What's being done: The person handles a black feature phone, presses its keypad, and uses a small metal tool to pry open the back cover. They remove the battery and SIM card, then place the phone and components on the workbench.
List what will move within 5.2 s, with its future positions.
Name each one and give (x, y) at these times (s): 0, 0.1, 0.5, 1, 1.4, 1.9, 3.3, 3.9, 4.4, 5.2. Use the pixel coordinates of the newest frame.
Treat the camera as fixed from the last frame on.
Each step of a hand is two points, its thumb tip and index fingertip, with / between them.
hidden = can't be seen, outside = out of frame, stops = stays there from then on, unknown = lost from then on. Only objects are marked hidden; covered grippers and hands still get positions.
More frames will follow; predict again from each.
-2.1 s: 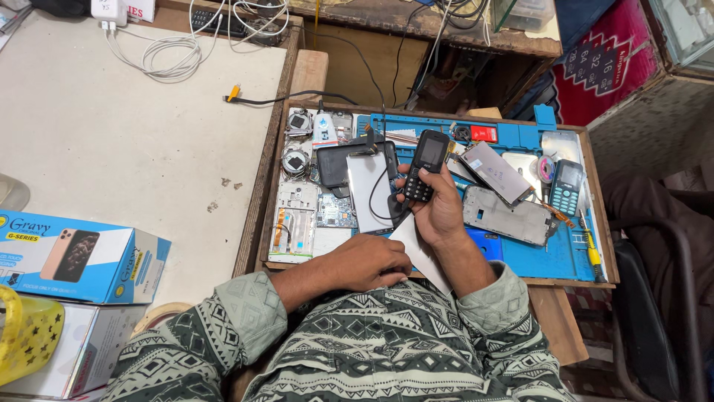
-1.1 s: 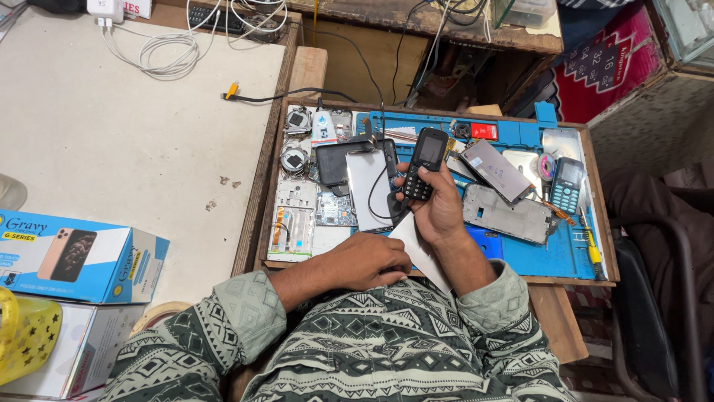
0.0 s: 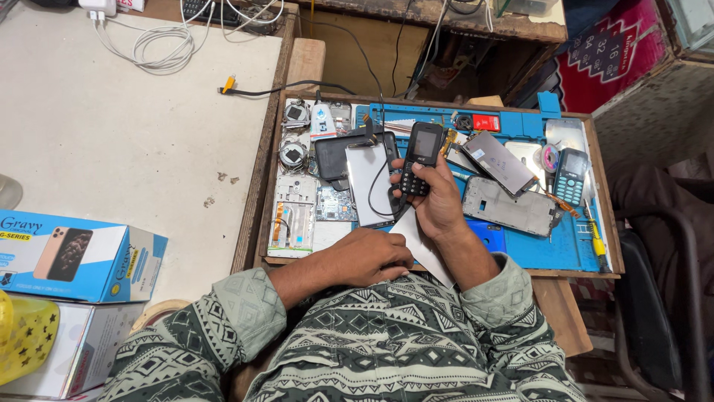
left hand: (403, 275)/(405, 268) (403, 276)/(404, 268) (404, 275)/(404, 267) (404, 276)/(405, 268) (403, 275)/(406, 266) (404, 275)/(414, 258) (404, 275)/(425, 243) (404, 276)/(424, 246) (405, 275)/(422, 248) (404, 275)/(419, 253)

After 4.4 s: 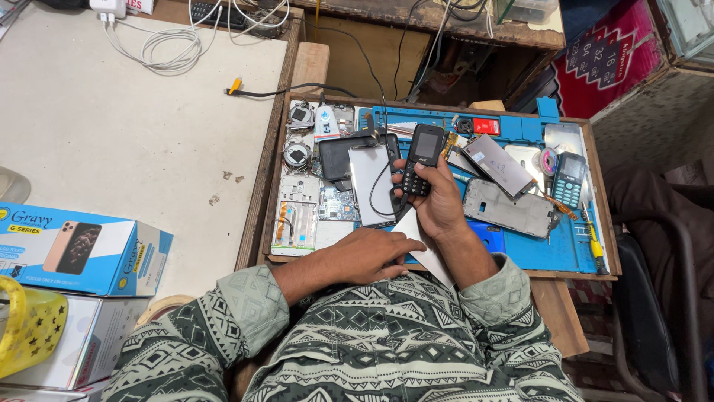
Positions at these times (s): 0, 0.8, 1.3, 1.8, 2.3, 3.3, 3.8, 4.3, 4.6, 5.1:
right hand: (419, 166)/(415, 147) (419, 166)/(415, 147) (419, 166)/(415, 149) (419, 166)/(415, 149) (418, 167)/(416, 148) (431, 171)/(423, 147) (438, 168)/(430, 146) (438, 168)/(431, 146) (432, 169)/(433, 147) (431, 169)/(433, 149)

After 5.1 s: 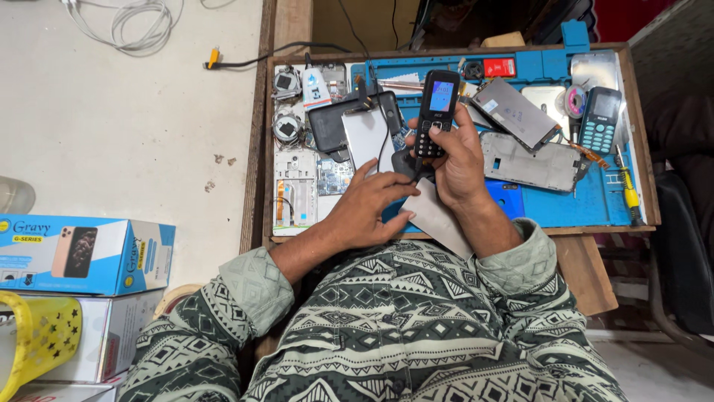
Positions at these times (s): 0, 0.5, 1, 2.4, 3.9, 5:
left hand: (408, 217)/(415, 195) (409, 226)/(415, 203) (405, 228)/(418, 196) (404, 235)/(419, 200) stops

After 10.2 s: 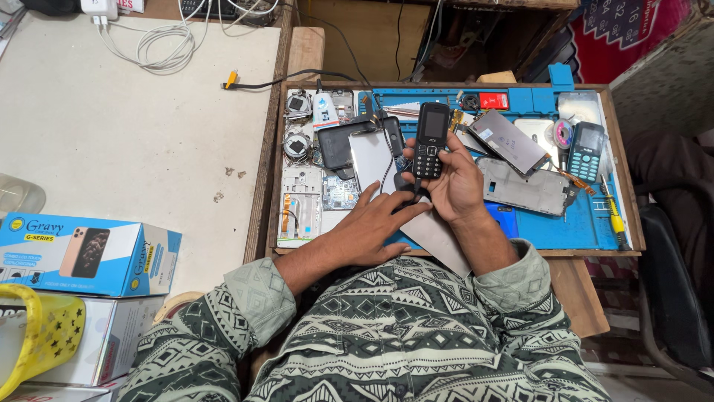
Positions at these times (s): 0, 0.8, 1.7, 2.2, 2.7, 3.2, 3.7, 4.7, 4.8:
left hand: (404, 251)/(427, 204) (405, 251)/(426, 195) (405, 251)/(421, 189) (405, 251)/(423, 190) (405, 250)/(424, 190) (405, 250)/(426, 196) (410, 251)/(428, 194) (415, 254)/(434, 197) (415, 254)/(434, 198)
right hand: (443, 152)/(429, 127) (442, 155)/(426, 126) (451, 138)/(426, 130) (449, 139)/(427, 130) (444, 142)/(427, 130) (437, 143)/(426, 128) (437, 149)/(432, 127) (440, 155)/(437, 130) (438, 159)/(438, 128)

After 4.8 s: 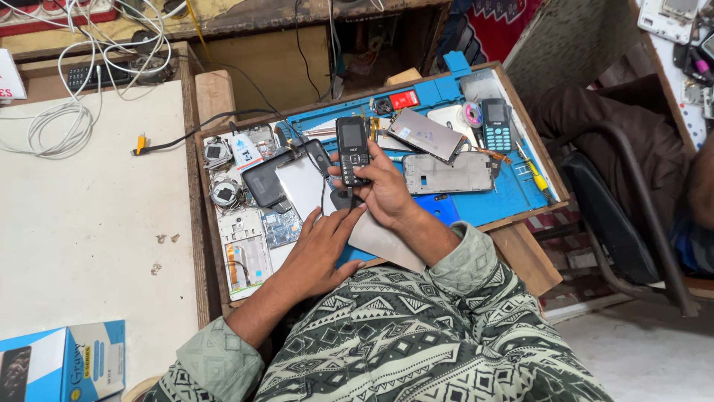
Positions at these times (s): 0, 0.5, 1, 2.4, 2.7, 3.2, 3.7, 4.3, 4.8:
left hand: (359, 264)/(360, 206) (362, 264)/(361, 209) (359, 257)/(354, 204) (360, 253)/(357, 206) (359, 253)/(355, 205) (355, 254)/(349, 205) (354, 252)/(349, 202) (356, 255)/(349, 204) (344, 235)/(327, 224)
right hand: (356, 168)/(348, 138) (358, 160)/(347, 143) (363, 164)/(349, 144) (363, 171)/(349, 146) (363, 170)/(347, 146) (361, 169)/(345, 144) (363, 166)/(346, 143) (357, 168)/(348, 145) (347, 188)/(351, 148)

